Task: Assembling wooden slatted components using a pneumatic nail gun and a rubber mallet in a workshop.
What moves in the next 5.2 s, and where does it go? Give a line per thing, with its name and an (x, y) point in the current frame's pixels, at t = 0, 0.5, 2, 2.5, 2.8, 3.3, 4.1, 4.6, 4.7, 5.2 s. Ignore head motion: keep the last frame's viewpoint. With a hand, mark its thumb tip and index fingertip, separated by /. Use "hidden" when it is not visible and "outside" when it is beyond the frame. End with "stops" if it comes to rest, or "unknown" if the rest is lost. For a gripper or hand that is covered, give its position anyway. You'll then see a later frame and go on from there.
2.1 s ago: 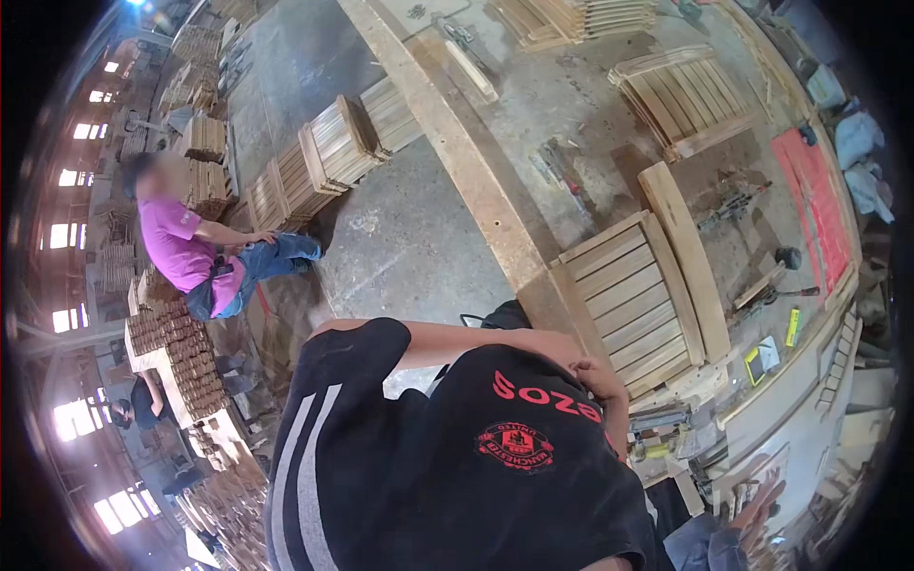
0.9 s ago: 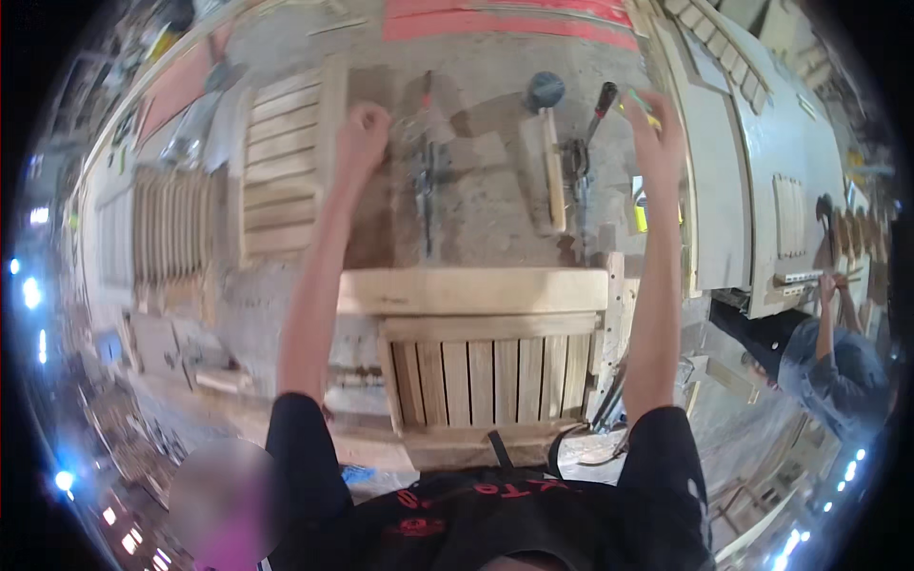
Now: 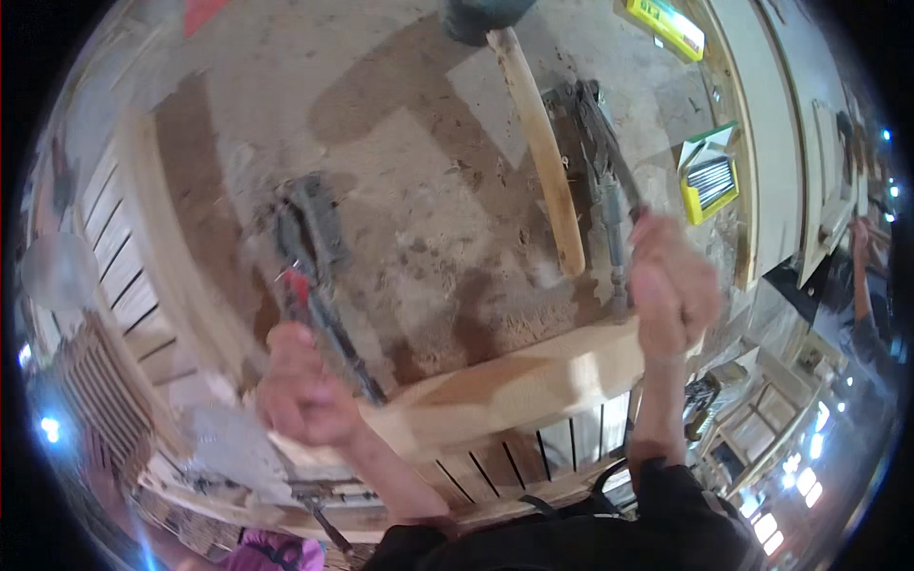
pneumatic nail gun: (711, 394) (711, 394) (664, 461) (644, 463) (599, 483) (506, 505) (432, 515) (466, 526) (470, 526) (460, 541)
red-handled toggle clamp: (307, 264) (319, 282) stops
dark-handled toggle clamp: (607, 164) (606, 187) stops
worn metal toggle clamp: (339, 468) (339, 468) (329, 479) (328, 482) (325, 482) (331, 489) (321, 494) (318, 498) (316, 501) (320, 512)
left hand: (283, 387)/(312, 392) (293, 515)/(294, 503) (314, 485)/(312, 476) (313, 488)/(311, 478) (313, 486)/(312, 475) (314, 490)/(312, 478) (315, 491)/(313, 477) (320, 496)/(323, 484) (315, 499)/(314, 486) (311, 508)/(315, 495)
right hand: (640, 258)/(650, 283) (719, 371)/(736, 355) (666, 436)/(661, 434) (637, 444)/(636, 437) (593, 464)/(598, 458) (504, 496)/(514, 478) (424, 510)/(440, 491) (483, 522)/(495, 510) (498, 526)/(501, 510) (493, 541)/(479, 516)

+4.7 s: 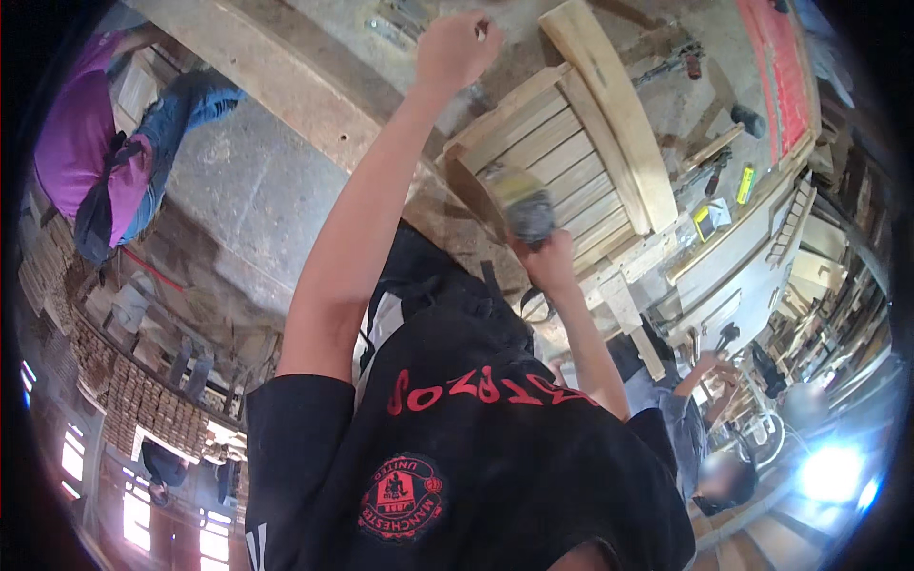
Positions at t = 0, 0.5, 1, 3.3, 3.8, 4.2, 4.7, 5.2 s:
pneumatic nail gun: (520, 204) (473, 216) (500, 257) (621, 349) (599, 358) (589, 350) (560, 363) (490, 377)
worn metal toggle clamp: (428, 34) (424, 41) (436, 52) (435, 40) stops
left hand: (495, 33)/(485, 31) (491, 29)/(484, 32) (490, 28)/(482, 32) (553, 331)/(571, 330) (539, 327)/(562, 339) (541, 319)/(565, 325) (530, 309)/(535, 292) (575, 308)/(574, 297)
right hand: (514, 233)/(524, 224) (476, 252)/(497, 214) (500, 286)/(522, 251) (642, 344)/(631, 334) (613, 360)/(605, 352) (603, 353)/(596, 345) (573, 374)/(569, 369) (501, 376)/(491, 370)

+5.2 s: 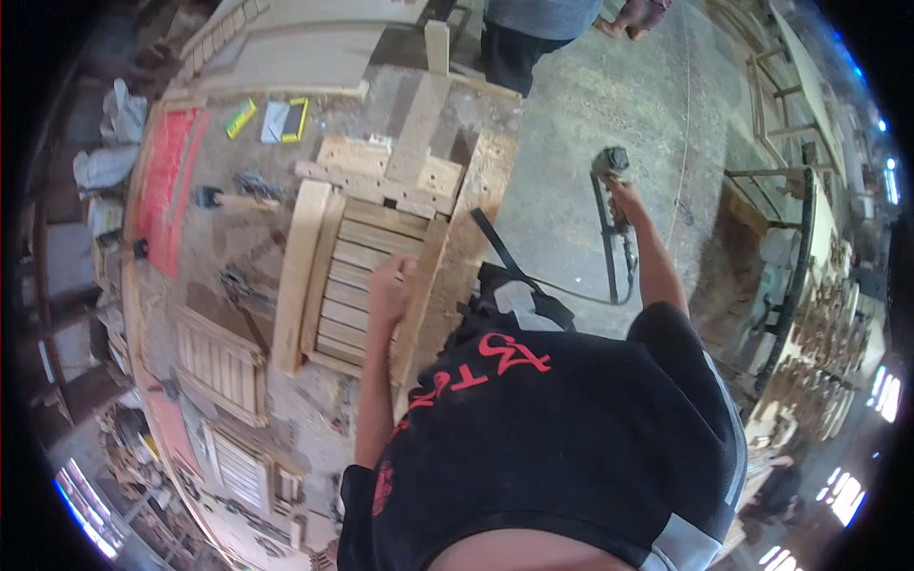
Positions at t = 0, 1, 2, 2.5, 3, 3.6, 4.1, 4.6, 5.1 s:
pneumatic nail gun: (613, 193) (635, 264) (571, 230) (560, 230) (543, 213) (568, 209) (530, 193) stops
left hand: (411, 264)/(410, 260) (396, 245)/(398, 246) (417, 218)/(418, 221) (392, 229)/(393, 230) (345, 207)/(351, 209) (305, 168)/(308, 169) (299, 142)/(291, 142) (305, 138)/(296, 139) (306, 134)/(301, 137)
right hand: (606, 181)/(606, 192) (626, 256)/(632, 263) (561, 238)/(575, 241) (553, 245)/(564, 249) (541, 232)/(558, 231) (570, 229)/(587, 221) (547, 211)/(567, 206) (541, 208)/(553, 204) (541, 209)/(559, 208)

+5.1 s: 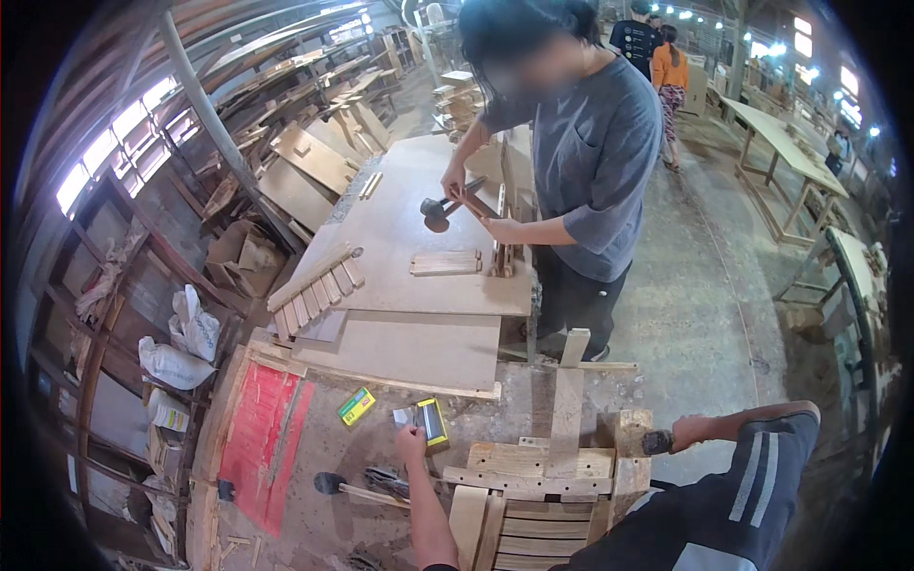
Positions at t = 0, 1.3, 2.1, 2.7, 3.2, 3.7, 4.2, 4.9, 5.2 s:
pneumatic nail gun: (653, 443) (652, 438) (656, 433) (655, 515) (626, 562) (597, 557) (575, 545) (574, 507) (564, 516)
strip of nails: (416, 418) (516, 570) outside outside outside outside hidden hidden hidden
left hand: (422, 430)/(416, 433) (513, 568)/(515, 570) outside outside outside outside (530, 561)/(524, 569) outside/(562, 566) outside
right hand: (672, 453)/(684, 444) (669, 451)/(681, 435) (659, 447)/(671, 435) (664, 525)/(669, 508) (634, 563)/(628, 557) (593, 549)/(587, 552) (569, 537)/(550, 547) (566, 477)/(556, 494) (558, 482)/(546, 499)

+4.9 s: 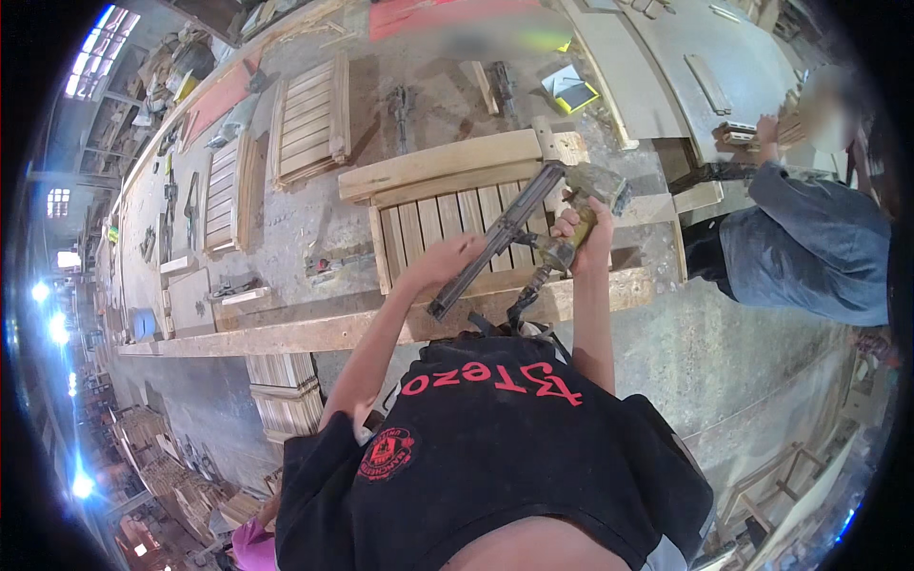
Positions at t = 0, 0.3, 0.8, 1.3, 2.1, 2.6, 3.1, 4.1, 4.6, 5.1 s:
pneumatic nail gun: (561, 221) (548, 218) (496, 210) (507, 202) (512, 203) (514, 195) (531, 215) (486, 274) (410, 315) (429, 304)
left hand: (484, 239)/(483, 245) (420, 249)/(442, 257) (448, 233)/(476, 237) (444, 213)/(475, 221) (473, 205)/(500, 219) (473, 202)/(500, 220) (472, 209)/(495, 214) (342, 247)/(337, 252) (337, 236)/(337, 242) (336, 233)/(339, 241)
right hand: (593, 199)/(573, 196) (584, 197)/(562, 193) (532, 195)/(524, 204) (527, 199)/(529, 210) (484, 246)/(482, 249) (478, 243)/(484, 253) (552, 224)/(552, 231) (500, 288)/(497, 263) (421, 327)/(422, 303) (441, 316)/(432, 292)

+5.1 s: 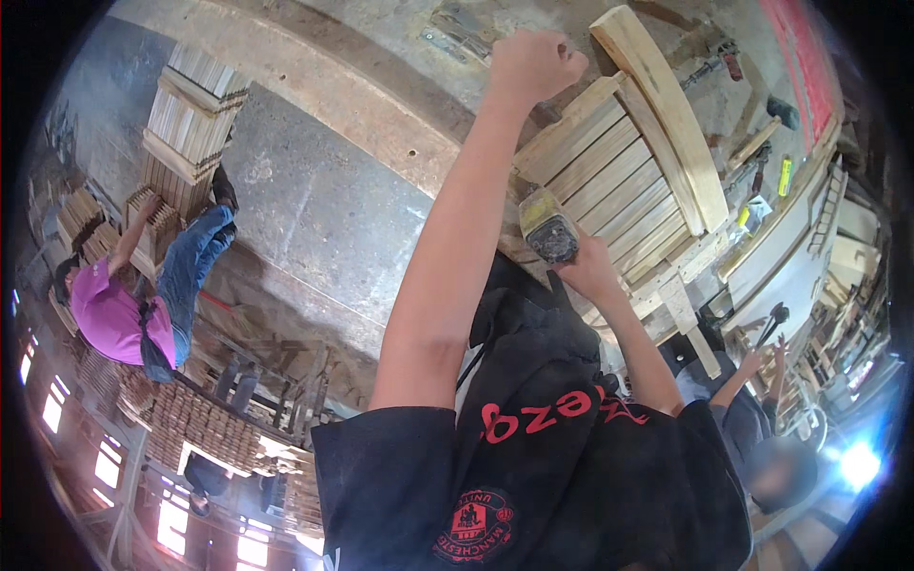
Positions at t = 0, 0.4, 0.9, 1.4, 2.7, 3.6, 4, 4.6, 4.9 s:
pneumatic nail gun: (548, 230) (549, 227) (573, 270) (584, 268) (611, 305) (629, 320) (632, 321) (679, 307) (703, 312)
worn metal toggle clamp: (500, 51) (492, 50) (490, 52) (495, 59) (507, 67) (515, 60) (518, 60) (514, 56) (589, 52)
left hand: (578, 60)/(557, 60) (577, 59)/(556, 63) (577, 57)/(555, 57) (568, 51)/(550, 56) (558, 40)/(540, 47) (541, 38)/(527, 43) (538, 35)/(527, 44) (513, 52)/(494, 52) (665, 54)/(633, 42)
right hand: (552, 261)/(563, 224) (552, 260)/(561, 221) (572, 294)/(584, 262) (581, 291)/(593, 259) (605, 326)/(614, 298) (614, 335)/(622, 323) (618, 335)/(625, 322) (681, 309)/(676, 307) (738, 216)/(722, 208)

